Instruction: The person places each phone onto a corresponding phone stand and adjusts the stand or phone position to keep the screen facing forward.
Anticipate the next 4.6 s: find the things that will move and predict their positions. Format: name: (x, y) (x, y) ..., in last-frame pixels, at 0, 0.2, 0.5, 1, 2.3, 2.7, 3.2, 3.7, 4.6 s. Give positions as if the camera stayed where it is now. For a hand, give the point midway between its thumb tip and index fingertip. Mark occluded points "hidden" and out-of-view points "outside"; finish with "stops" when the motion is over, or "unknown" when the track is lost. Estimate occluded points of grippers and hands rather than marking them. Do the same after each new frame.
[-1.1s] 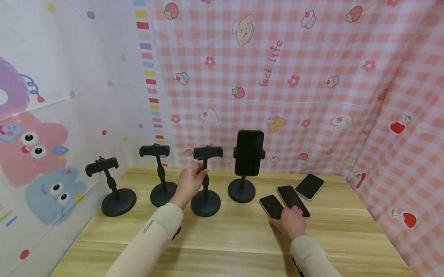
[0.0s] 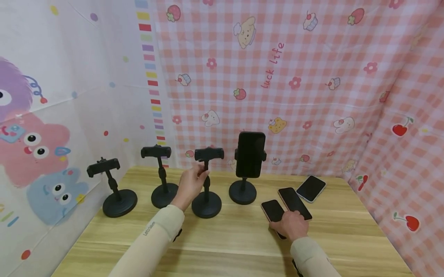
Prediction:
black phone with pink edge: (276, 216) (276, 216) (276, 216) (269, 215) (246, 211) (245, 210) (241, 207) (242, 205) (238, 200)
left hand: (208, 169) (208, 169) (208, 169) (209, 169) (210, 169) (215, 169) (216, 169) (211, 167) (205, 160)
right hand: (275, 219) (274, 219) (274, 219) (267, 220) (245, 216) (243, 214) (239, 211) (239, 209) (236, 202)

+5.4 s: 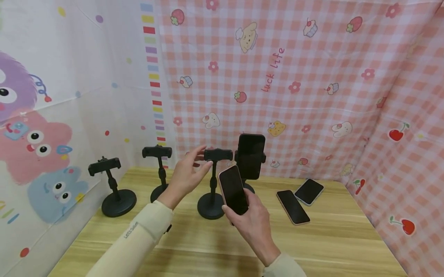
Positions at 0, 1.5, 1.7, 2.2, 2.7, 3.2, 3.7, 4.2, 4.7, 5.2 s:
black phone with pink edge: (234, 192) (224, 169) (224, 167) (222, 164) (223, 161) (223, 159) stops
left hand: (210, 154) (212, 155) (212, 155) (214, 156) (214, 157) (214, 159) stops
right hand: (231, 194) (221, 173) (220, 171) (218, 167) (217, 165) (219, 163) stops

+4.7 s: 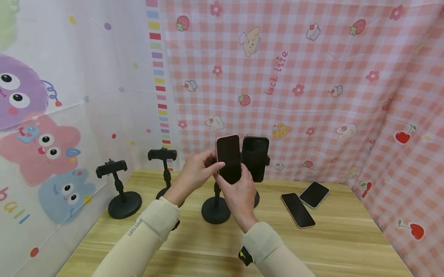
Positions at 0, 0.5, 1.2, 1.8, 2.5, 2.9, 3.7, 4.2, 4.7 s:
left hand: (221, 163) (221, 162) (219, 158) (221, 156) (214, 157) (216, 157) (216, 156) (216, 158) (215, 154)
right hand: (224, 165) (226, 165) (227, 167) (228, 161) (230, 156) (229, 153) stops

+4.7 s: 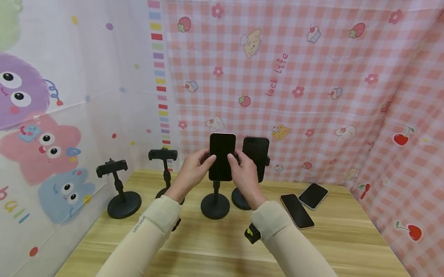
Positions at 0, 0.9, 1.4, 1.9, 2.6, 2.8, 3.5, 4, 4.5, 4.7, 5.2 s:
right hand: (226, 153) (229, 151) (228, 151) (229, 151) (228, 151) (229, 150) (227, 151) (229, 154) (235, 168) (236, 175) (240, 184)

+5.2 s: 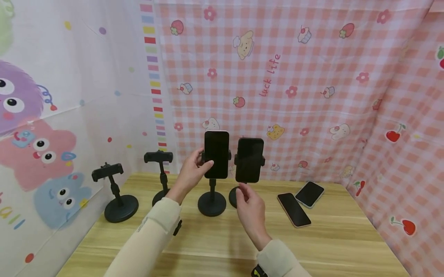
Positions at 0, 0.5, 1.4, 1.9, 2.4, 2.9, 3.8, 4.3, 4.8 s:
black phone stand with round base: (164, 180) (164, 180) (164, 180) (164, 180) (164, 180) (164, 180) (164, 181) (165, 182) (172, 183)
left hand: (211, 153) (208, 164) (202, 192) (198, 208) (186, 208) (170, 188) (167, 170) (167, 171) (174, 173)
right hand: (235, 184) (241, 190) (247, 208) (251, 220) (259, 224) (266, 226) (274, 225) stops

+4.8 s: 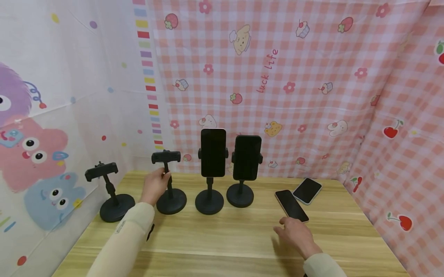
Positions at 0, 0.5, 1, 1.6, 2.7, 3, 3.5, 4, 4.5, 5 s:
black phone stand with round base: (169, 182) (176, 183) stops
left hand: (171, 172) (178, 172) stops
right hand: (274, 221) (275, 220) (279, 217) (291, 214) (290, 211) (288, 211) (288, 211) (288, 212) (289, 213) (283, 213)

